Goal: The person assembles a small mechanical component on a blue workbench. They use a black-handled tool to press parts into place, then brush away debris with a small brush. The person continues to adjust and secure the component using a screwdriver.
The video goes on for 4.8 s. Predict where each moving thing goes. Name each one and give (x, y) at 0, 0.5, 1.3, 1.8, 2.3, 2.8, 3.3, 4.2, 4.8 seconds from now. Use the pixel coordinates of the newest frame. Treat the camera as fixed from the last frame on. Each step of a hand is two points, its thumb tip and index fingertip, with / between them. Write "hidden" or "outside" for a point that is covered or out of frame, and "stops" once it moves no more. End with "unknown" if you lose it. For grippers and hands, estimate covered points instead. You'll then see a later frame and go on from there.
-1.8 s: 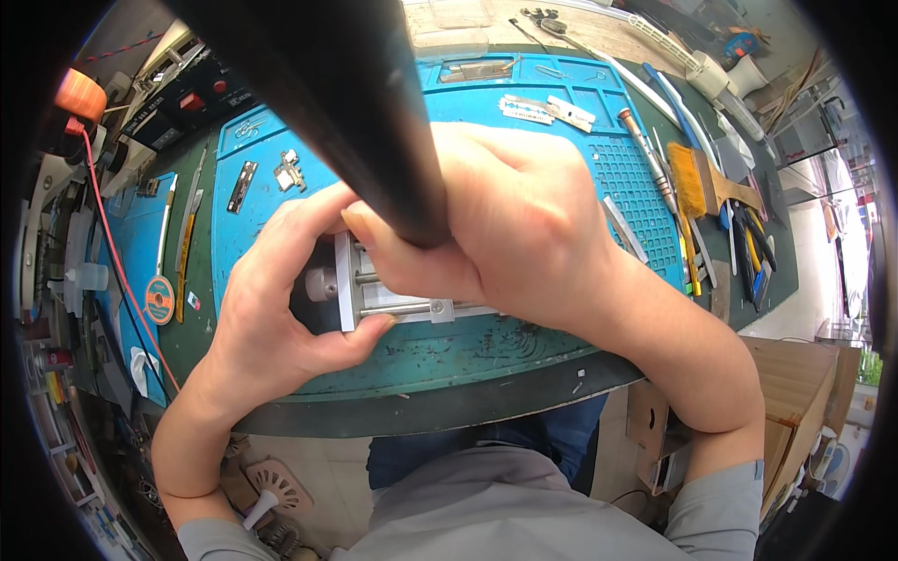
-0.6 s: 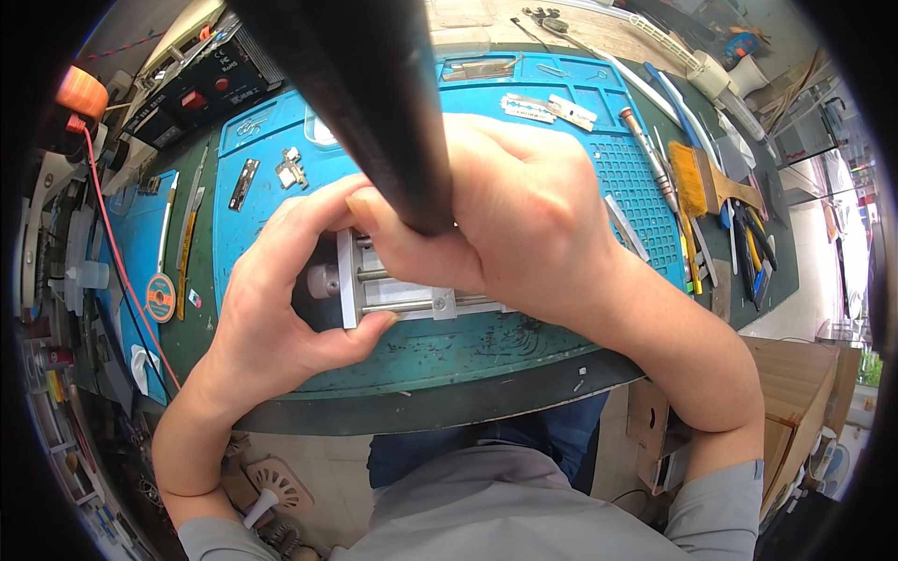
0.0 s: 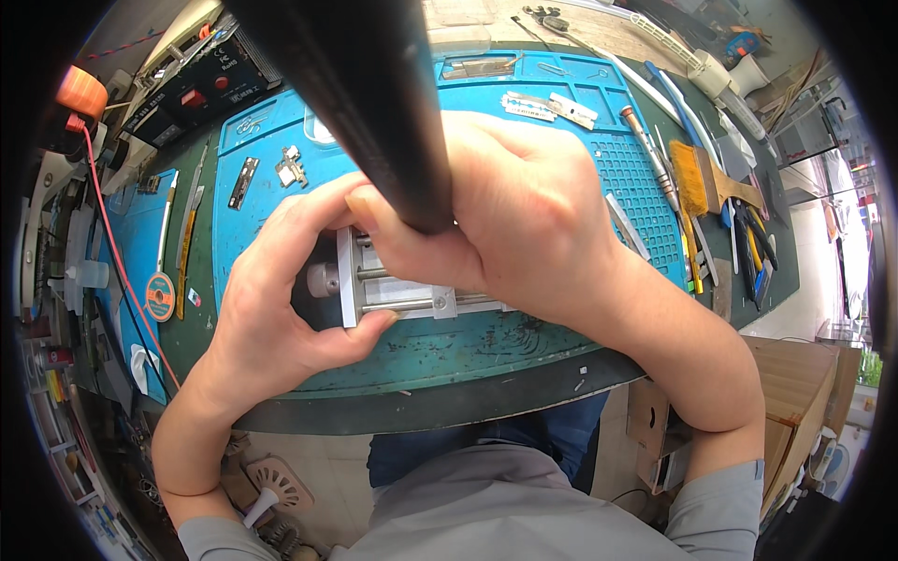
black-handled blade tool: (370, 115) (364, 119) (369, 118) (374, 116) (470, 107) (706, 24) (330, 421) (276, 450) (164, 289)
left hand: (372, 317)/(365, 184) (372, 317)/(366, 185) (373, 316)/(367, 184) (374, 316)/(366, 184) (374, 317)/(372, 181) (386, 340)/(359, 167) (375, 512)/(388, 418) (290, 501)/(276, 397) (139, 296)/(160, 224)
right hand: (379, 208)/(376, 170) (376, 213)/(380, 175) (372, 212)/(377, 174) (380, 209)/(379, 172) (369, 190)/(411, 168) (561, 22)/(573, 72) (365, 507)/(391, 445) (386, 511)/(432, 438) (738, 210)/(739, 178)

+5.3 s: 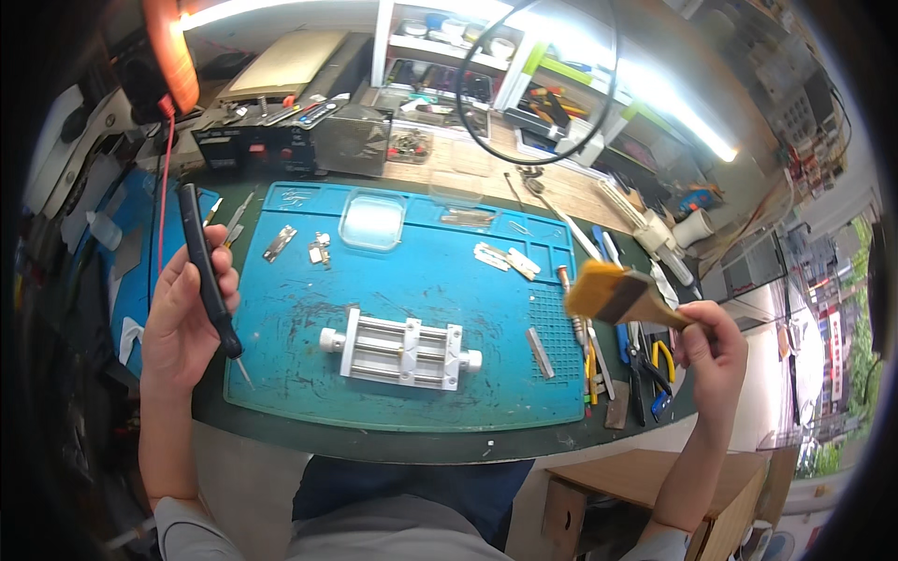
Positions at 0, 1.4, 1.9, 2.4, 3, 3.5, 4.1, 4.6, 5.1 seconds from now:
black-handled blade tool: (209, 283) (207, 287) (210, 287) (217, 287) (221, 310) (261, 338) (279, 318) (279, 332) (279, 332)
wooden brush with yellow bristles: (631, 299) (458, 466) (639, 280) (489, 305) (504, 330) (606, 393) (641, 309) stops
left hand: (183, 268)/(220, 228) (186, 278)/(218, 241) (186, 261)/(232, 241) (191, 267)/(238, 244) (193, 310)/(245, 269) (261, 347)/(272, 286) (267, 343)/(276, 278) (290, 470)/(308, 445) (267, 431)/(272, 416)
right hand: (678, 330)/(677, 311) (570, 417)/(562, 413) (667, 335)/(669, 323) (561, 406)/(569, 364) (624, 305)/(603, 286) (643, 293)/(624, 295) (583, 342)/(594, 335) (553, 312)/(562, 308) (534, 267)/(540, 261)

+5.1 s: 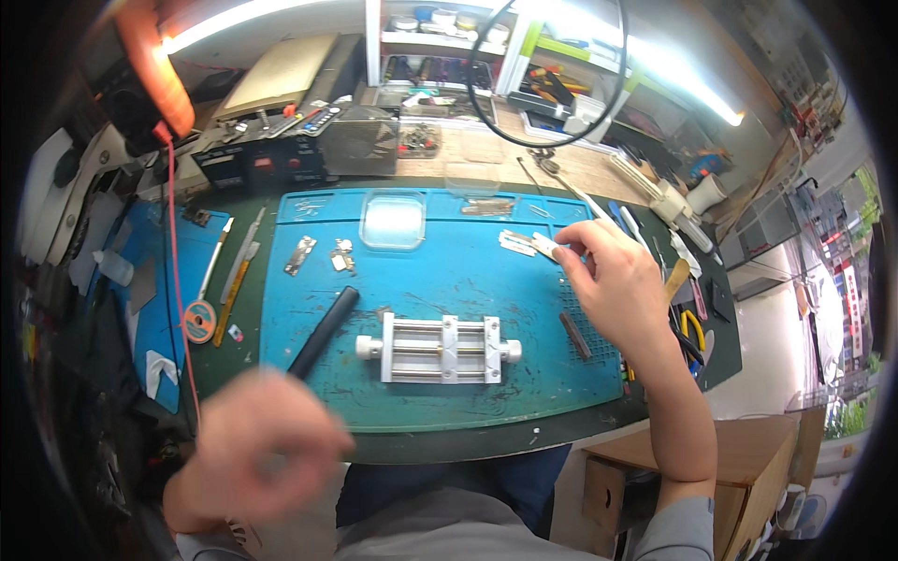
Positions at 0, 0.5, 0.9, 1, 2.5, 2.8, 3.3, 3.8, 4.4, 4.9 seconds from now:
silver metal vise: (441, 351) (441, 351) (441, 351) (441, 351) (289, 311) (400, 353) (451, 367) stops
wooden brush with yellow bristles: (675, 280) (646, 319) (650, 316) (651, 308) (666, 294) stops
small square chip: (384, 310) hidden hidden hidden hidden (527, 302) (530, 340) (465, 340) (473, 349) (469, 350)
left hand: (312, 448)/(318, 433) (278, 212)/(280, 203) (377, 399)/(403, 286) (383, 403)/(414, 302) (214, 339)/(256, 312) (365, 404)/(361, 356) (418, 413)/(438, 357) (453, 374)/(459, 322) (444, 349)/(449, 300) (436, 375)/(448, 322)
right hand: (561, 251)/(566, 244) (629, 236)/(625, 226) (635, 305)/(643, 279) (630, 331)/(639, 284) (396, 323)/(401, 312) (526, 301)/(529, 287) (539, 343)/(535, 333) (484, 353)/(486, 334) (501, 371)/(497, 350) (493, 380)/(483, 364)

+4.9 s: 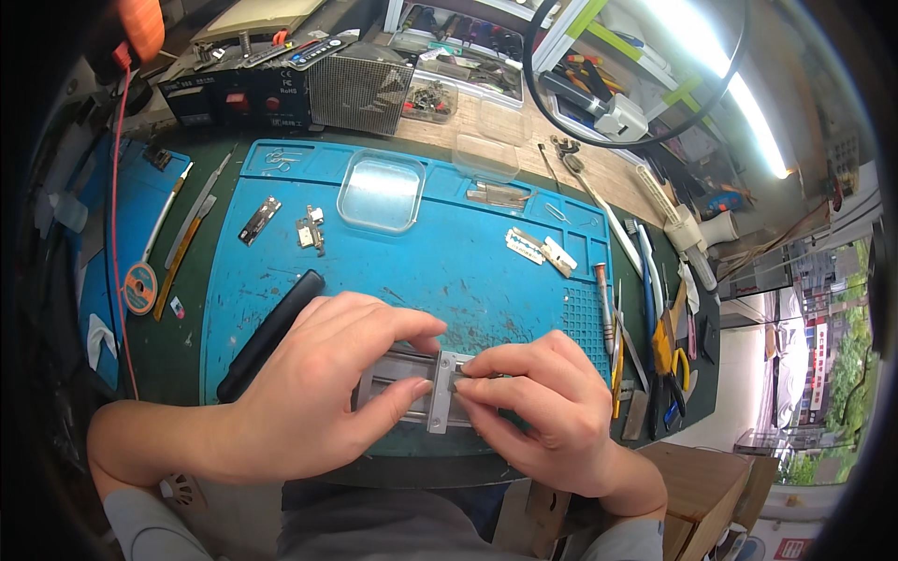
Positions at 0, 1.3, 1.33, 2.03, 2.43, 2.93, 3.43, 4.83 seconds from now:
left hand: (409, 392)/(433, 333) (396, 403)/(431, 372) (396, 407)/(432, 376) (380, 423)/(439, 384) (377, 424)/(439, 386) (375, 454)/(440, 387) (368, 449)/(447, 384) (376, 453)/(447, 391)
right hand: (473, 402)/(467, 389) (469, 411)/(469, 391) (469, 410)/(469, 391) (458, 408)/(465, 378) (519, 371)/(527, 346) (520, 387)/(530, 360) (501, 416)/(515, 376) (472, 456)/(512, 379)

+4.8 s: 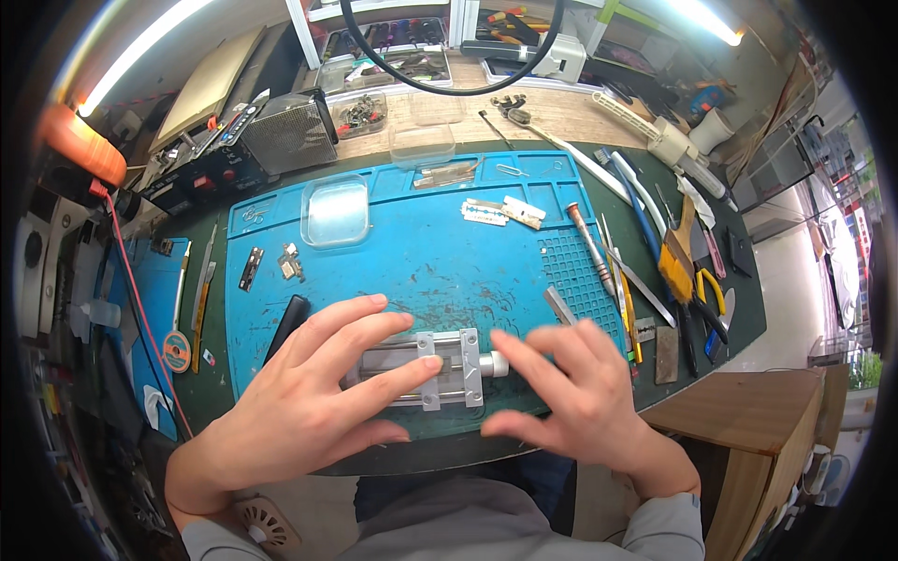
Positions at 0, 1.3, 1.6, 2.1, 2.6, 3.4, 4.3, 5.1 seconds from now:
small square chip: (445, 365) (449, 364) (450, 364) (451, 365) (454, 364) (454, 363) (461, 371) (462, 369)
right hand: (485, 431)/(503, 346) (483, 404)/(505, 331) (482, 415)/(500, 338) (484, 408)/(502, 336) (483, 411)/(501, 339) (500, 388)/(500, 339) stops

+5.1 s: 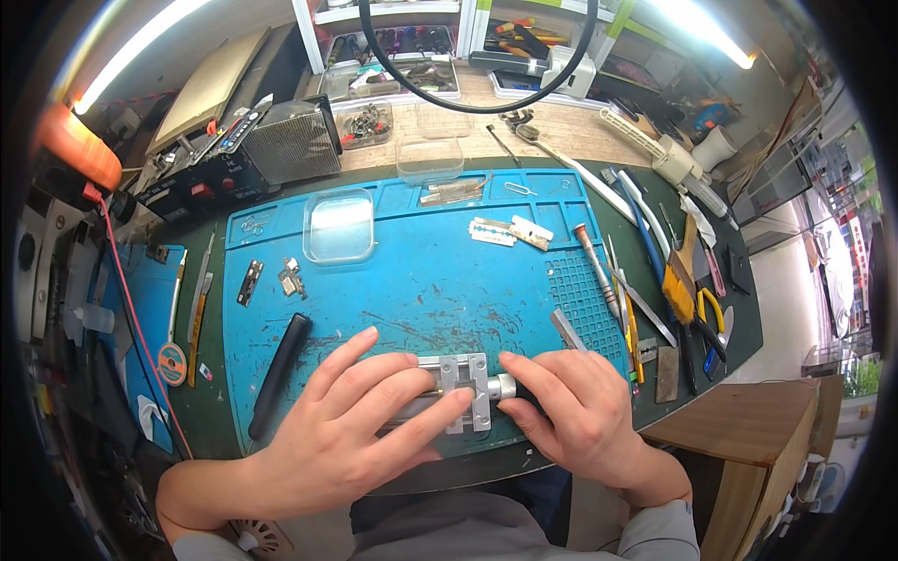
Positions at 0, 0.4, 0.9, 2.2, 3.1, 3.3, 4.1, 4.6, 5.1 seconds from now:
small square chip: (467, 390) (468, 388) (469, 388) (470, 279) (474, 302) stops
left hand: (425, 459)/(464, 401) (426, 458)/(463, 400) (428, 460)/(462, 397) (382, 390)/(364, 377) (328, 325)/(350, 285) (339, 334)/(364, 293) (333, 329)/(355, 284) (340, 336)/(357, 284) (348, 340)/(367, 291)
right hand: (507, 402)/(509, 360) (510, 404)/(511, 366) (517, 402)/(518, 369) (488, 279)/(492, 269) (482, 298)/(482, 288) (483, 294)/(486, 288) (504, 253)/(496, 241) (507, 244)/(508, 230) (511, 245)/(514, 240)

